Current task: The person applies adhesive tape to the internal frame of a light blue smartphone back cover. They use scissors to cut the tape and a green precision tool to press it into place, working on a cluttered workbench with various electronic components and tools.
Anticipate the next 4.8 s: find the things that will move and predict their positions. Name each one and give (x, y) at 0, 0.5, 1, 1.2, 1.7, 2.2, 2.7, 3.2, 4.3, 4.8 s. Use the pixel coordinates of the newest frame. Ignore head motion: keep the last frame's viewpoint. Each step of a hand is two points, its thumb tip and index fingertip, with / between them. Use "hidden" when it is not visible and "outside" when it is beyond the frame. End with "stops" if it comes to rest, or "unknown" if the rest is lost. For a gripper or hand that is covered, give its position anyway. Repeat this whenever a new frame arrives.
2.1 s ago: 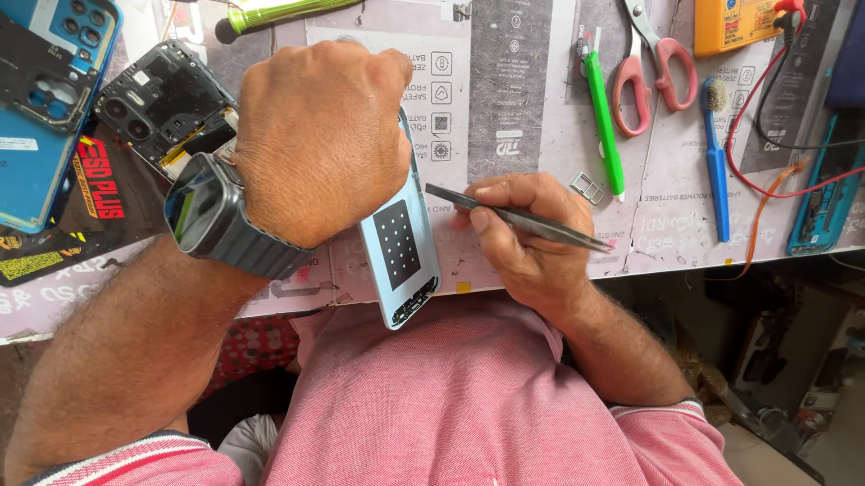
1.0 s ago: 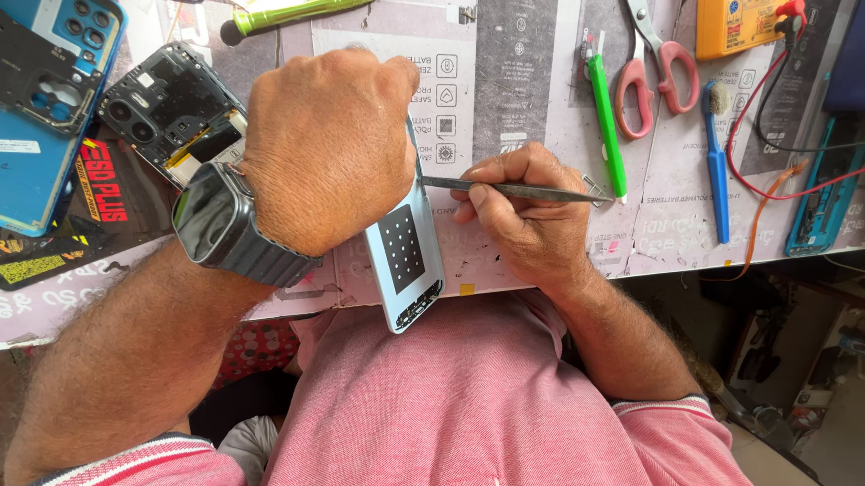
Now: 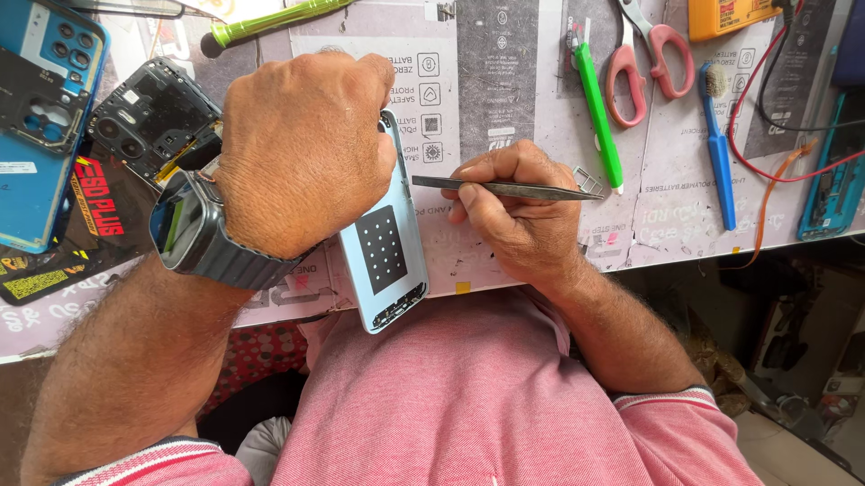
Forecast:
light blue phone back cover: (374, 225) (374, 224) (412, 202) (424, 199) (448, 186) (450, 191) (454, 187) (443, 195) (458, 212) (453, 203)
dark metal tweezers: (506, 189) (504, 186) (559, 176) (507, 210) (519, 219) (502, 235) (553, 195) (530, 152) (535, 172) (528, 202)
left hand: (372, 128)/(370, 97) (369, 124)/(373, 97) (420, 96)/(421, 79) (433, 89)/(437, 66) (467, 166)/(487, 66) (458, 180)/(472, 93) (461, 162)/(465, 91) (463, 166)/(476, 95) (468, 193)/(471, 117) (446, 162)/(472, 110)
right hand: (472, 187)/(472, 180) (472, 182)/(473, 178) (513, 202)/(490, 175) (456, 234)/(448, 213) (468, 210)/(479, 192) (465, 218)/(479, 198) (488, 194)/(483, 170) (472, 176)/(466, 171) (476, 194)/(464, 187) (465, 217)/(474, 189)

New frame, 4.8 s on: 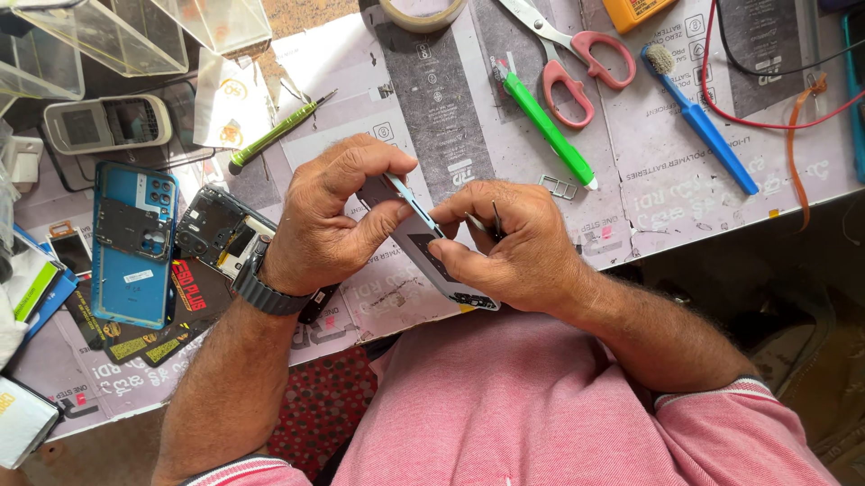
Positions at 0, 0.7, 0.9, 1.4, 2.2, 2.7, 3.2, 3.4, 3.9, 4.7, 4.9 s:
light blue phone back cover: (419, 242) (417, 244) (417, 245) (413, 249) (409, 258) (406, 242) (353, 253) (359, 247) (369, 246) stops
dark metal tweezers: (491, 225) (476, 234) (475, 236) (469, 242) (458, 253) (486, 204) (485, 207) (484, 193) (460, 195) stops
left hand: (407, 211)/(406, 169) (403, 213)/(401, 177) (405, 215)/(401, 180) (405, 220)/(398, 185) (402, 229)/(392, 191) (367, 210)/(376, 118) (333, 188)/(369, 156) (344, 180)/(367, 157) (363, 174)/(368, 156) (359, 178)/(365, 158) (355, 175)/(363, 157)
right hand: (437, 250)/(439, 226) (430, 256)/(430, 227) (430, 257)/(429, 228) (426, 258)/(426, 232) (415, 264)/(420, 238) (433, 221)/(427, 211) (452, 194)/(429, 201) (447, 190)/(434, 192) (416, 196)/(413, 186) stops

